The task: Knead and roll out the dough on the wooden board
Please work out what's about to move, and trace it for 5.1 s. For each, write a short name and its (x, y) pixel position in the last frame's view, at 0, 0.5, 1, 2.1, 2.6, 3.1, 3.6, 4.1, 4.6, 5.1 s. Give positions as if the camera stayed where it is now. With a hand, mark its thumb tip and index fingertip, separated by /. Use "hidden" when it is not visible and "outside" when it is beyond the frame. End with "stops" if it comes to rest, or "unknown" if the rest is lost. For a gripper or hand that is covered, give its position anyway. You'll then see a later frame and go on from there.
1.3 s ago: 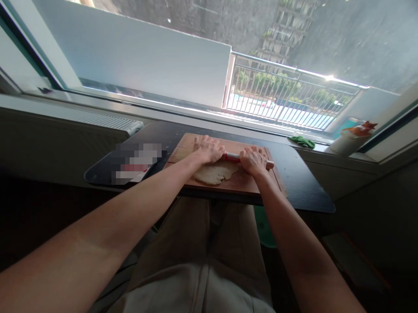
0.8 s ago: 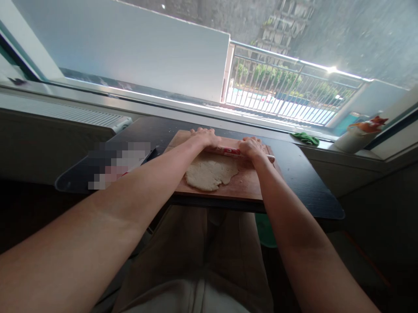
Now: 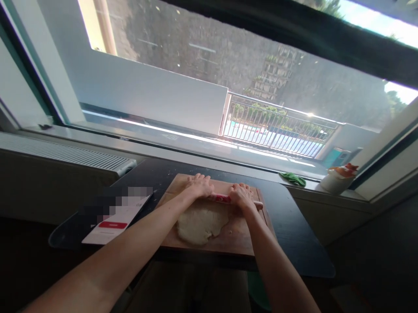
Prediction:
wooden rolling pin: (225, 199) (227, 196) (226, 201) (222, 196) (198, 195) (198, 197) (198, 197) (193, 195) (197, 194) (199, 198)
left hand: (212, 185)/(210, 181) (212, 177)/(211, 174) (210, 185)/(212, 178) (203, 191)/(207, 188) (178, 211)/(177, 200) (177, 215)/(178, 203) (176, 215)/(179, 202) (176, 212)/(175, 200) (174, 209)/(175, 196) (176, 212)/(179, 199)
right hand: (234, 188)/(233, 189) (231, 182)/(232, 179) (231, 190)/(231, 184) (228, 183)/(226, 183) (193, 180)/(193, 176) (193, 183)/(193, 183) (193, 183)/(195, 177) (187, 178)/(190, 173) (192, 181)/(194, 175) (198, 185)/(198, 179)

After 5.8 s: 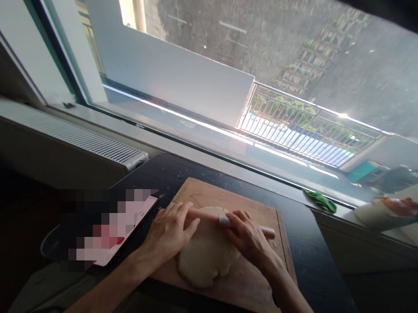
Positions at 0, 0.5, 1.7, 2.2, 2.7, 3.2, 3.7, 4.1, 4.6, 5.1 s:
wooden rolling pin: (223, 222) (258, 212) (259, 212) (254, 234) (256, 221) (256, 221) (256, 220) (255, 223) (268, 231) (272, 239)
flattened pale dough: (208, 246) (209, 243) (221, 242) (220, 239) (219, 238) (218, 237) (217, 238) (217, 238) (217, 240) (217, 243)
left hand: (196, 217)/(193, 208) (215, 209)/(204, 213) (222, 211)/(223, 213) (209, 215)/(211, 219) unknown
right hand: (229, 228)/(225, 218) (257, 215)/(259, 210) (257, 215)/(260, 213) (249, 225)/(248, 220) (233, 188)/(234, 184) (234, 188)/(235, 183) (238, 186)/(237, 181) (234, 189)/(235, 181) (251, 202)/(250, 210) (253, 207)/(251, 216)

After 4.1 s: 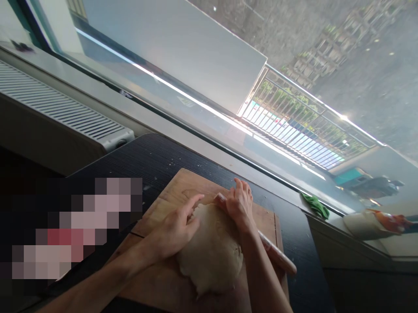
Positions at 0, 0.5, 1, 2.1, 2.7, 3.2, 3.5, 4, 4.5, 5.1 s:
wooden rolling pin: (253, 230) (266, 242) (269, 250) (251, 269) (250, 272) (254, 266) (251, 243) (272, 263) (266, 241) (266, 238)
flattened pale dough: (210, 246) (210, 250) (210, 254) (203, 255) (203, 256) (203, 255) (205, 257) (207, 256) stops
right hand: (234, 189)/(235, 179) (252, 207)/(248, 214) (253, 213)/(249, 221) (217, 223)/(217, 213) (215, 230)/(217, 213) (220, 219)/(219, 209) (230, 206)/(226, 209) (243, 227)/(244, 241) (239, 201)/(237, 196) (239, 196)/(239, 188)

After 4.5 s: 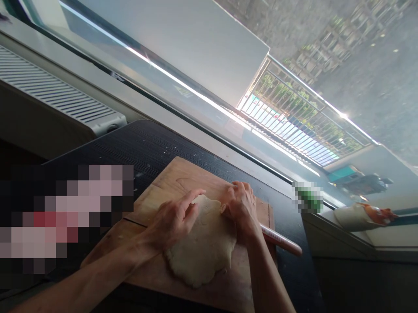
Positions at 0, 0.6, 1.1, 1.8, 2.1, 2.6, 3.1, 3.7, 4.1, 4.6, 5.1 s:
wooden rolling pin: (259, 230) (260, 227) (261, 227) (260, 226) (259, 238) (259, 237) (259, 227) (259, 229) (258, 233) (269, 234) (275, 238)
left hand: (198, 206)/(205, 192) (198, 206)/(205, 192) (198, 206)/(205, 191) (198, 206)/(205, 192) (198, 207)/(205, 193) (199, 207)/(205, 192) (198, 206)/(205, 192) (198, 206)/(205, 192) (201, 206)/(204, 190) (227, 210)/(211, 211) unknown
right hand: (234, 191)/(232, 186) (235, 186)/(235, 179) (234, 186)/(234, 179) (233, 186)/(233, 181) (228, 203)/(229, 193) (228, 198)/(227, 190) (231, 186)/(232, 179) (230, 187)/(230, 179) (230, 189)/(230, 179) (265, 210)/(258, 212) (262, 208)/(257, 210)

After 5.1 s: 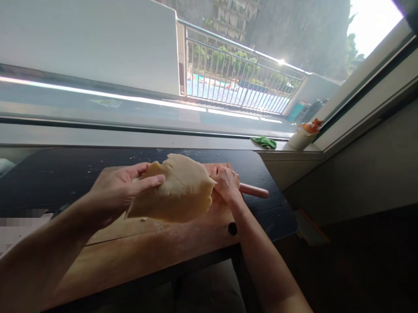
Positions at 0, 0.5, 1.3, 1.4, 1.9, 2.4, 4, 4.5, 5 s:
wooden rolling pin: (235, 186) (228, 186) (205, 195) (202, 196) (196, 193) (197, 193) (134, 194) (105, 187) (98, 193)
flattened pale dough: (164, 221) (169, 218) (163, 219) (162, 219) (154, 222) (151, 223) (168, 219) (162, 213) (163, 215)
right hand: (215, 170)/(215, 174) (216, 169)/(214, 174) (187, 175)/(192, 183) (172, 178)/(178, 185) (150, 168)/(156, 168) (152, 168)/(156, 165) (200, 188)/(195, 185) (202, 186)/(199, 176) (199, 189)/(194, 182)

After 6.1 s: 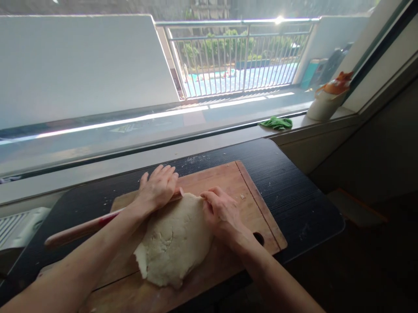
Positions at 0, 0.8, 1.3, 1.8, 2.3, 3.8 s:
wooden rolling pin: (116, 217) (115, 228) (110, 236) (132, 228) (135, 227) (136, 228)
flattened pale dough: (175, 238) (178, 241) (175, 245) (186, 231) stops
left hand: (175, 179)/(175, 171) (177, 194)/(177, 184) (166, 214)/(169, 198) (183, 192)/(184, 184) (182, 187)/(182, 179) (181, 187)/(182, 178)
right hand: (207, 201)/(200, 198) (196, 204)/(201, 200) (191, 206)/(192, 203) (212, 207)/(215, 187) (212, 209)/(212, 190) (212, 210)/(210, 192)

